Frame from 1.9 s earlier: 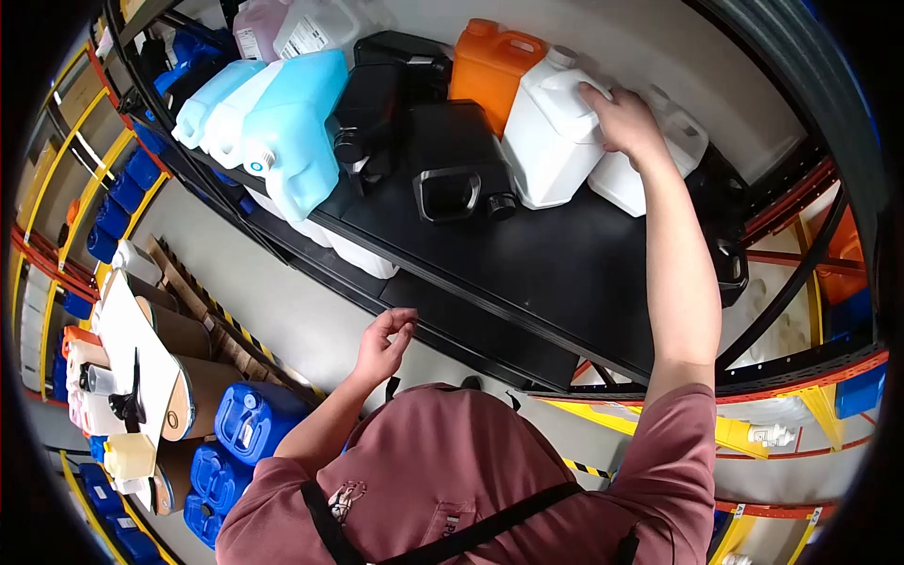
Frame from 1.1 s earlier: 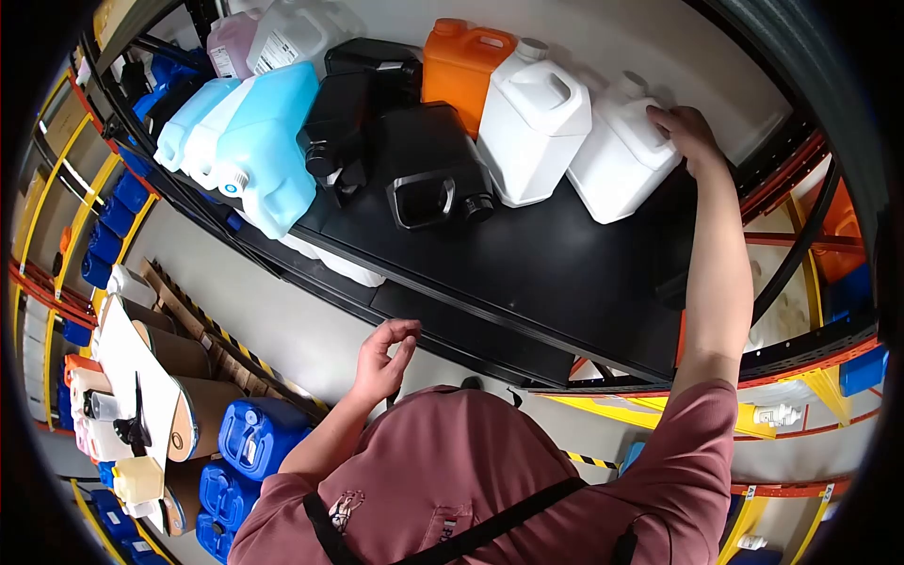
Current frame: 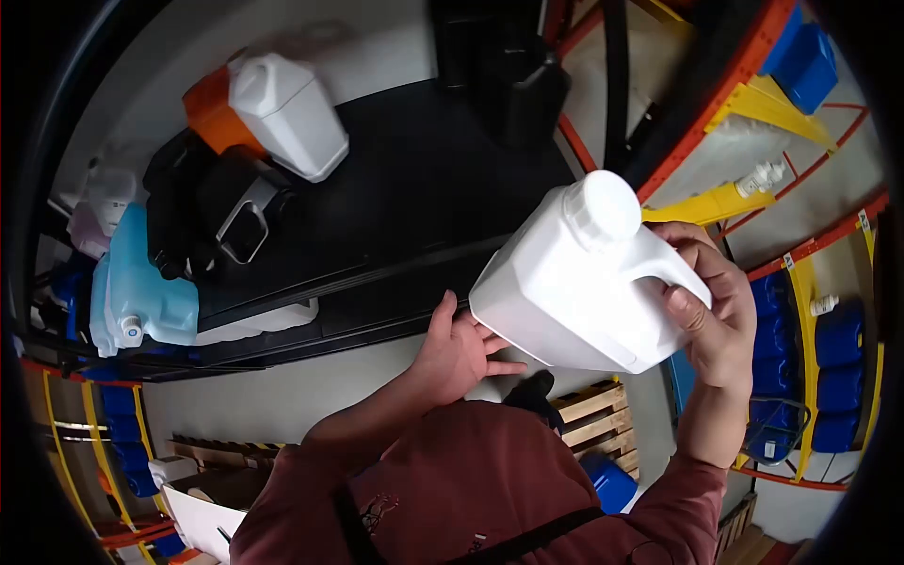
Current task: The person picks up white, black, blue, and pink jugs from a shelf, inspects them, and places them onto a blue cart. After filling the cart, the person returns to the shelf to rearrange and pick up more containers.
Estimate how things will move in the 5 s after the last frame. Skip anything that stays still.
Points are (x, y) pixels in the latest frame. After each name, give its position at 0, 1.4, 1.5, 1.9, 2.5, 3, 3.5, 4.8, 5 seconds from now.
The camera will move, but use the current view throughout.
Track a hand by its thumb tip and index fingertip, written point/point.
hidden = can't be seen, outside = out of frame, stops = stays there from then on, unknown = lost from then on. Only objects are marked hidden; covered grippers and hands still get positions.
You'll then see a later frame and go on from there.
white plastic jug: (579, 282) (761, 332) (766, 335) (767, 364) (732, 392) (727, 395) stops
left hand: (452, 289)/(507, 298) (769, 312)/(767, 328) (778, 316)/(774, 331) (780, 352)/(772, 359) (755, 366)/(748, 368) (745, 343)/(738, 343) (750, 337)/(743, 335) (641, 365)/(627, 371) (627, 386)/(615, 391)
right hand: (667, 298)/(664, 292) (793, 339)/(790, 344) (795, 340)/(792, 346) (778, 370)/(778, 373) (741, 395)/(740, 397) (737, 397)/(735, 400) (728, 410)/(726, 412) (700, 282)/(693, 280) (677, 286)/(669, 284)

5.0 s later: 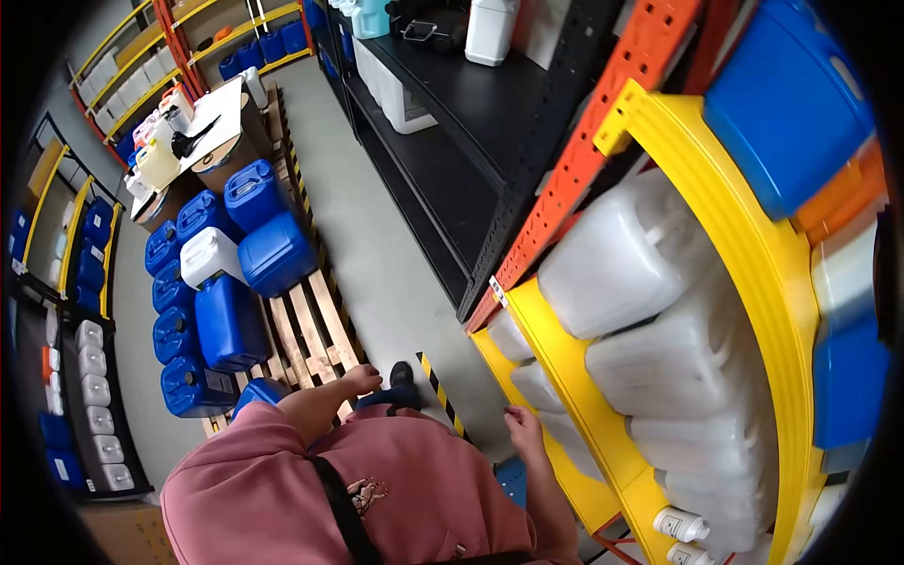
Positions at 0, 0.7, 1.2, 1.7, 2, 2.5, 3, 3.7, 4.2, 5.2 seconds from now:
white plastic jug: (490, 28) (490, 28) (490, 28) (499, 20) (492, 17) (474, 27) (445, 124) (403, 261) (403, 379) (469, 563)
left hand: (381, 381)/(377, 376) (328, 272)/(326, 275) (322, 209)/(323, 215) (335, 120)/(338, 122) (347, 90)/(353, 90) (373, 61)/(386, 68) (407, 83)/(410, 109) (423, 192)/(414, 214) (446, 332)/(431, 339) outside
right hand: (505, 415)/(506, 408) (414, 179)/(407, 169) (392, 79)/(392, 73) outside outside outside (408, 25)/(422, 43) (370, 162)/(377, 182) (332, 363)/(342, 376) outside

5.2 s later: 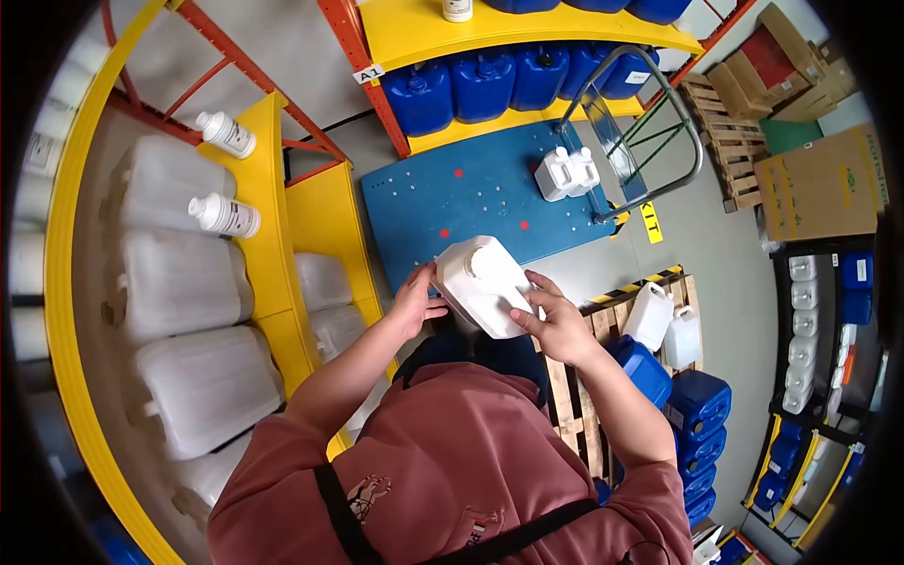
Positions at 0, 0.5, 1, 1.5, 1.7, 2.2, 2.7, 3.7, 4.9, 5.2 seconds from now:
white plastic jug: (484, 285) (523, 190) (532, 180) (531, 184) stops
left hand: (429, 263)/(437, 267) (509, 196)/(505, 199) (469, 236)/(466, 243) (469, 246)/(466, 253) (464, 265)/(460, 271) (430, 355)/(424, 355) (433, 492)/(434, 489) (556, 522)/(557, 515) outside outside
right hand: (512, 315)/(516, 306) (538, 191)/(539, 191) (538, 180)/(541, 184) (537, 184)/(541, 187) (538, 185)/(543, 186) (545, 243)/(543, 240) (412, 376)/(406, 367) outside outside outside

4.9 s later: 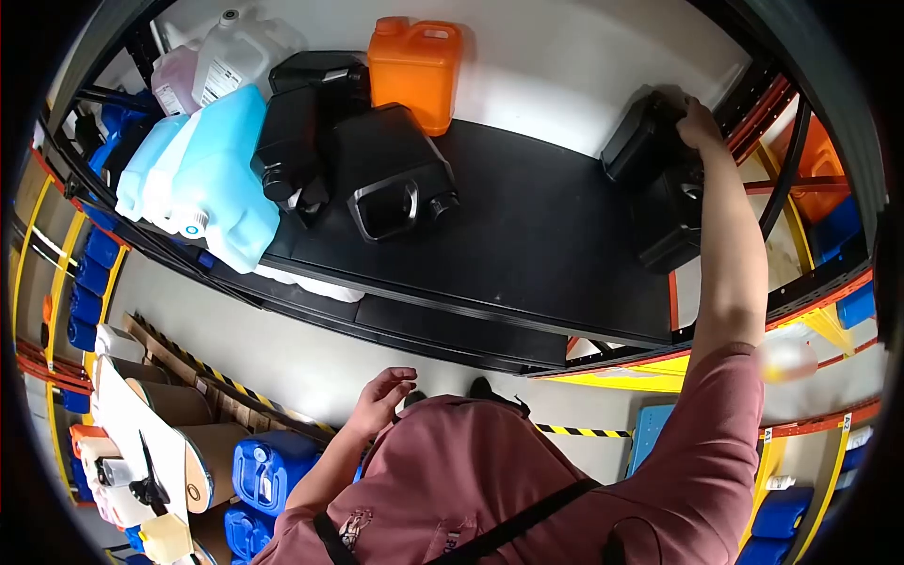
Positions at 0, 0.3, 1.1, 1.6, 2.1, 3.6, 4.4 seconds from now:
black plastic jug: (646, 138) (643, 137) (584, 147) (611, 178) (624, 252) (647, 191) (636, 215)
black plastic jug: (671, 222) (671, 222) (671, 222) (671, 222) (671, 222) (667, 223) (652, 236)
left hand: (406, 384)/(413, 372) (397, 372)/(404, 358) (441, 344)/(452, 327) (488, 336)/(502, 322) (520, 331)/(520, 293) (594, 192)/(593, 195) (574, 191)/(573, 202)
right hand: (683, 120)/(684, 96) (676, 119)/(673, 101) (614, 108)/(611, 122) (654, 148)/(636, 136) (655, 269)/(645, 256) (706, 236)/(696, 228) (671, 336)/(694, 316)

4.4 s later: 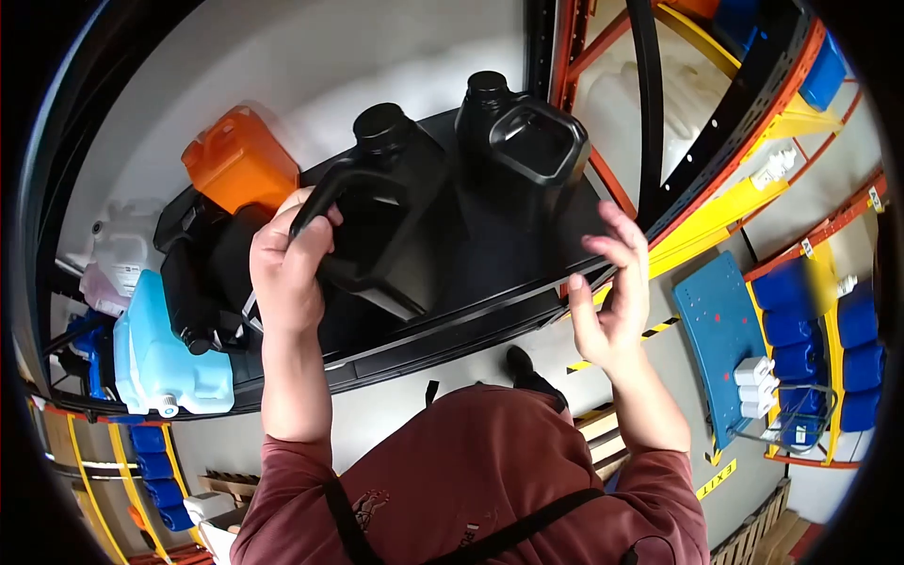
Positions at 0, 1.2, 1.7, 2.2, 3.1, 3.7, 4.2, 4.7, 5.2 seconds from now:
white plastic jug: (753, 373) (753, 373) (753, 373) (753, 373) (753, 373) (754, 370) (760, 363) (762, 360) (766, 357)
white plastic jug: (757, 405) (757, 405) (757, 405) (757, 405) (757, 405) (757, 405) (765, 398) (774, 390) (774, 390)
black plastic jug: (379, 212) (791, 375) (812, 356) (810, 349) (763, 408) (779, 401) stops
left hand: (328, 227)/(337, 235) (773, 380)/(771, 380) (789, 373)/(789, 369) (797, 360)/(797, 357) (765, 355)/(760, 354) (767, 372)/(760, 372) (773, 366)/(767, 366) (774, 363)/(767, 361) (777, 359)/(771, 358)
right hand: (578, 274)/(590, 237) (776, 389)/(768, 386) (795, 364)/(791, 367) (796, 353)/(792, 357) (752, 415)/(750, 419) (767, 410)/(772, 412) (771, 398)/(768, 403) (778, 389)/(780, 394) (776, 381)/(774, 385)

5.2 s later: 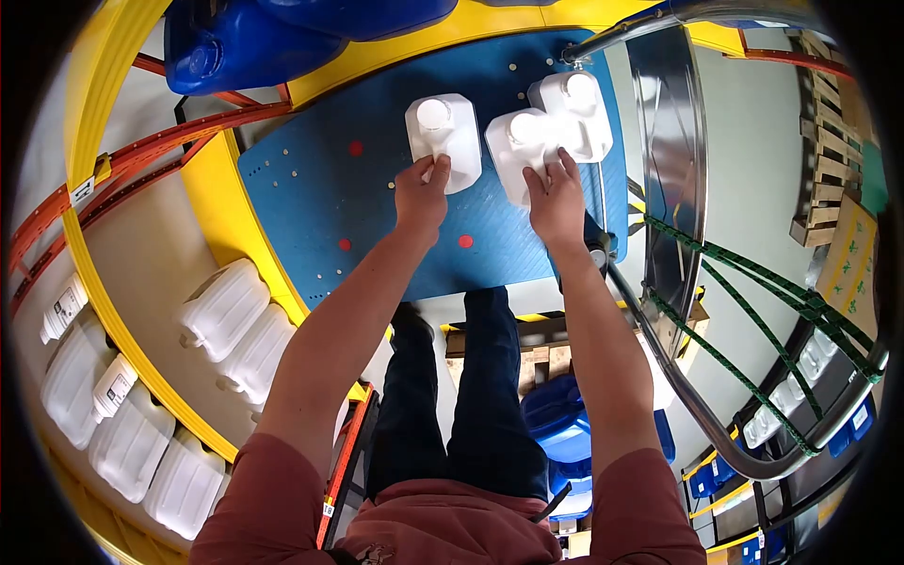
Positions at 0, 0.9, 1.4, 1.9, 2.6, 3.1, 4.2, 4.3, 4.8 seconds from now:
white plastic jug: (523, 155) (516, 122) (516, 122) (516, 122) (516, 122) hidden hidden hidden hidden
black plastic jug: (592, 243) (584, 263) (591, 237) (592, 206) (535, 270) hidden hidden hidden hidden
left hand: (446, 157)/(443, 161) (391, 289)/(390, 278) (362, 356)/(366, 348) (347, 380)/(350, 371) (294, 465)/(297, 454) (343, 503)/(347, 497) (431, 541)/(436, 535) (435, 539)/(439, 533) (427, 557)/(429, 554)
right hand: (529, 174)/(542, 171) (587, 286)/(605, 284) (593, 244)/(602, 249) (594, 225)/(608, 215) (524, 394)/(531, 373) (303, 415)/(302, 400) outside outside outside

